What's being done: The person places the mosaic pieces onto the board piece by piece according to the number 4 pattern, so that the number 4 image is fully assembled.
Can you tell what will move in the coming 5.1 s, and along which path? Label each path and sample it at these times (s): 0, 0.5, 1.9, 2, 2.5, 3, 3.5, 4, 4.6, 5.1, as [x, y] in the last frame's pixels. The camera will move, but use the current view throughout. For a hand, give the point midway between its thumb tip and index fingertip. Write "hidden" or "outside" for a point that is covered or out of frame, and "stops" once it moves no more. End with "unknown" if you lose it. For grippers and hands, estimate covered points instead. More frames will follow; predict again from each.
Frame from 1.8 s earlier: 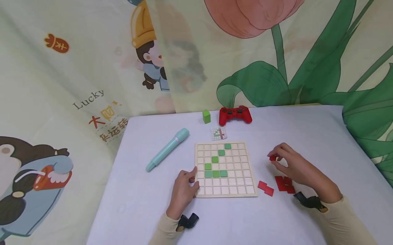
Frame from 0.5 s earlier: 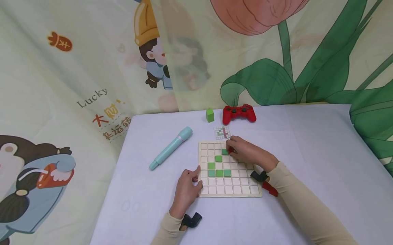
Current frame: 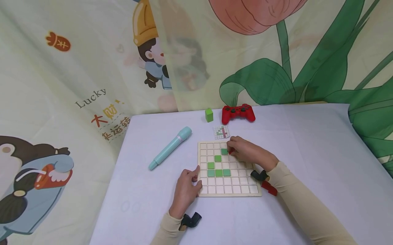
red square mosaic tile: [265, 185] [265, 185] [265, 184] [265, 183] [262, 162] [233, 154] [230, 156] [231, 159] stops
right hand: [229, 156] [237, 151] [259, 186] [260, 184] [258, 167] [231, 159] [226, 160] [227, 164] [233, 161] [264, 186]

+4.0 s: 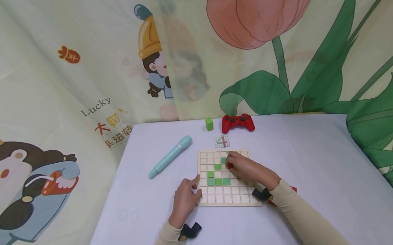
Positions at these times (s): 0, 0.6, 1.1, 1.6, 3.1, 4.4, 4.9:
red square mosaic tile: [272, 199] [272, 199] [272, 199] [272, 199] [229, 169] [232, 173] [233, 173]
right hand: [227, 171] [233, 169] [264, 194] [266, 203] [225, 174] [232, 181] [287, 184]

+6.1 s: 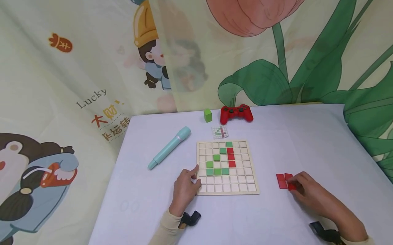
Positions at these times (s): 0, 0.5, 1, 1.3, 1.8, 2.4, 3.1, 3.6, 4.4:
red square mosaic tile: [292, 186] [258, 169] [229, 168] [230, 170] [233, 171] stops
red square mosaic tile: [289, 177] [289, 177] [289, 177] [289, 177] [289, 177] [289, 176] [289, 176] [278, 172] [232, 178]
right hand: [289, 189] [255, 173] [226, 172] [226, 175] [230, 176] [252, 166] [285, 179] [274, 177] [230, 183]

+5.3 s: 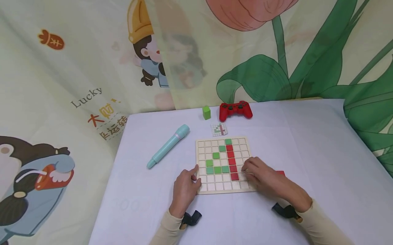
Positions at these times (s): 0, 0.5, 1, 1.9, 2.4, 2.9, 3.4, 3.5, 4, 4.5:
red square mosaic tile: [281, 174] [280, 173] [280, 171] [234, 182] [236, 184] stops
red square mosaic tile: [282, 181] [282, 181] [282, 181] [282, 181] [282, 181] [282, 180] [281, 180] [280, 179] [251, 166] [239, 167]
right hand: [244, 176] [278, 177] [278, 175] [232, 185] [235, 188] [255, 174] [277, 183] [276, 183] [250, 170] [236, 170]

